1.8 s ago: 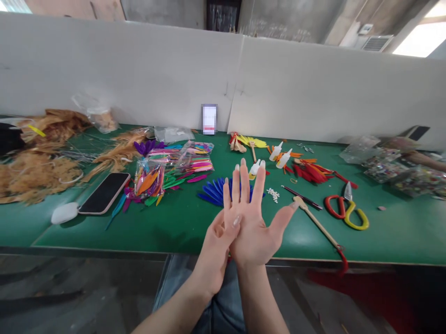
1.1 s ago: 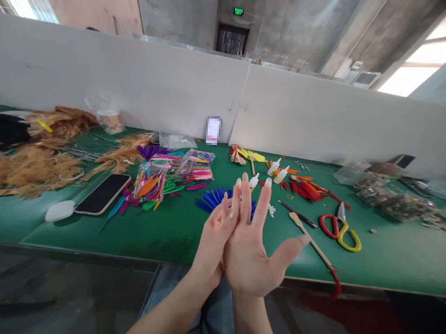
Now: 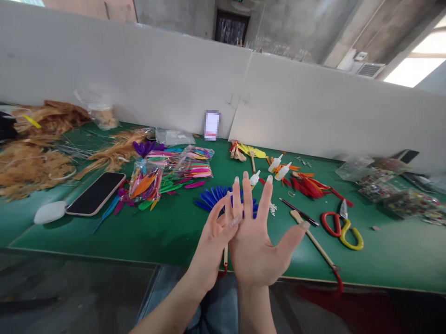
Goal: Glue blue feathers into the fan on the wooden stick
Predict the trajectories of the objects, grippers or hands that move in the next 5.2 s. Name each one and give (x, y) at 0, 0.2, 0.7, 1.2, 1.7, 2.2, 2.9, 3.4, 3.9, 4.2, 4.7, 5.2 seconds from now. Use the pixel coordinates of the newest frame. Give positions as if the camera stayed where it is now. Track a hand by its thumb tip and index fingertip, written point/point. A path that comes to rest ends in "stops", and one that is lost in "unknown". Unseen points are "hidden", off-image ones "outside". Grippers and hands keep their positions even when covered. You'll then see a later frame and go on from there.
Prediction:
left hand: (238, 215)/(229, 194) (228, 222)/(218, 193) (248, 271)/(247, 217) (256, 285)/(246, 220) (259, 295)/(244, 221) (261, 301)/(246, 222) (226, 262)/(220, 212) (249, 241)/(248, 215) (255, 234)/(253, 218) (259, 251)/(253, 217) (261, 240)/(247, 224) (257, 249)/(249, 222)
right hand: (303, 220)/(270, 180) (312, 223)/(278, 180) (318, 226)/(280, 178) (307, 230)/(279, 186) (311, 234)/(278, 188) (313, 237)/(279, 189) (321, 237)/(287, 187) (317, 239)/(283, 187) (329, 259)/(293, 196) (325, 235)/(292, 189) (313, 234)/(283, 191) (311, 228)/(281, 186)

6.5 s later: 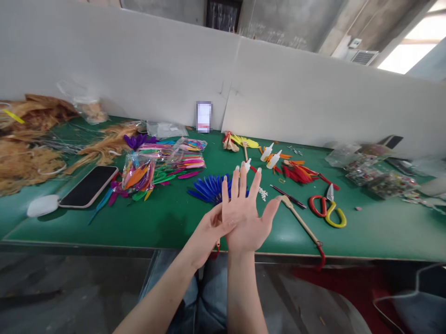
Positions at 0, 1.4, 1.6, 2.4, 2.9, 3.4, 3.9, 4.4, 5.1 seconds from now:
left hand: (238, 219)/(238, 203) (237, 209)/(233, 192) (237, 208)/(235, 198) (138, 235)/(118, 210) (74, 282)/(62, 251) (151, 242)/(164, 213) (216, 241)/(228, 218) (214, 256)/(231, 231) (216, 251)/(231, 229)
right hand: (280, 197)/(261, 170) (279, 195)/(262, 168) (277, 194)/(260, 168) (175, 203)/(151, 183) (29, 320)/(45, 240) (258, 209)/(263, 202) (241, 200)/(248, 199) (244, 204)/(249, 206) (245, 213)/(249, 215)

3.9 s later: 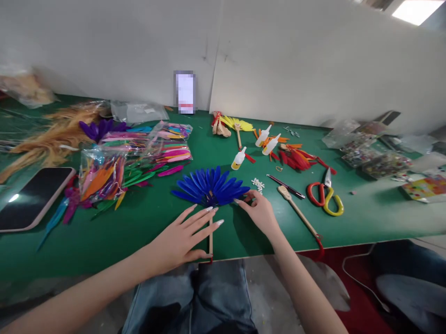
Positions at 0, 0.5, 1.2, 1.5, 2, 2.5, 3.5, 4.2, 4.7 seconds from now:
blue feather: (237, 200) (235, 201) (230, 214) (235, 214) (255, 209) (215, 164) (210, 167) (215, 171) (214, 176)
left hand: (208, 254)/(220, 225) (206, 271)/(224, 238) (207, 267)/(225, 237) (207, 267)/(224, 239) (196, 229)/(213, 214) (219, 181)/(204, 181) (219, 177)/(211, 177) (223, 181)/(211, 177) (219, 161)/(214, 165)
right hand: (235, 199)/(242, 195) (238, 203)/(244, 203) (240, 214)/(245, 216) (245, 215)/(249, 217) (274, 205)/(272, 211) (230, 160)/(227, 151) unknown

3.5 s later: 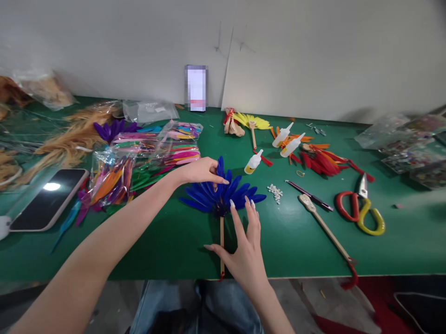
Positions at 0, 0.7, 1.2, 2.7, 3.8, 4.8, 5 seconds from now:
blue feather: (221, 173) (226, 177) (225, 182) (236, 184) (236, 184) (266, 229) (261, 221)
left hand: (231, 185)/(221, 184) (235, 190)/(221, 184) (231, 165)/(225, 169) (248, 180)/(246, 176) (249, 177)/(244, 173) (212, 206)/(215, 203) (187, 229)/(193, 222)

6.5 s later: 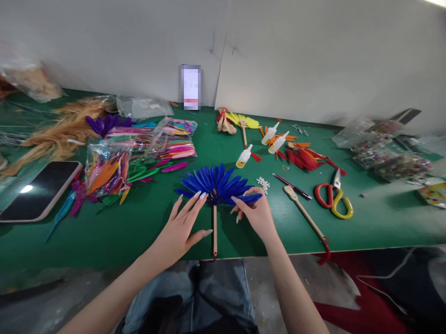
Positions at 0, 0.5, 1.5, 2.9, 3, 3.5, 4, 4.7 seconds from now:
left hand: (208, 230)/(208, 198) (210, 233)/(210, 200) (218, 246)/(220, 206) (213, 242)/(211, 204) (215, 245)/(214, 206) (217, 240)/(213, 202) (217, 239)/(215, 202) unknown
right hand: (234, 197)/(249, 195) (231, 197)/(243, 184) (234, 195)/(253, 178) (239, 192)/(253, 177) (239, 192)/(252, 178) stops

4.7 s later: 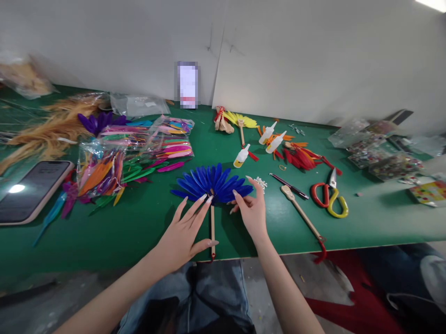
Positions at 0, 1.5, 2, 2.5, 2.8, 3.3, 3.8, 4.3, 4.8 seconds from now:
right hand: (236, 192)/(246, 179) (234, 193)/(245, 180) (234, 192)/(245, 179) (257, 196)/(265, 189) (219, 239)/(218, 236) (209, 249)/(212, 228) (209, 249)/(214, 225) (210, 249)/(216, 224) (215, 248)/(221, 223)

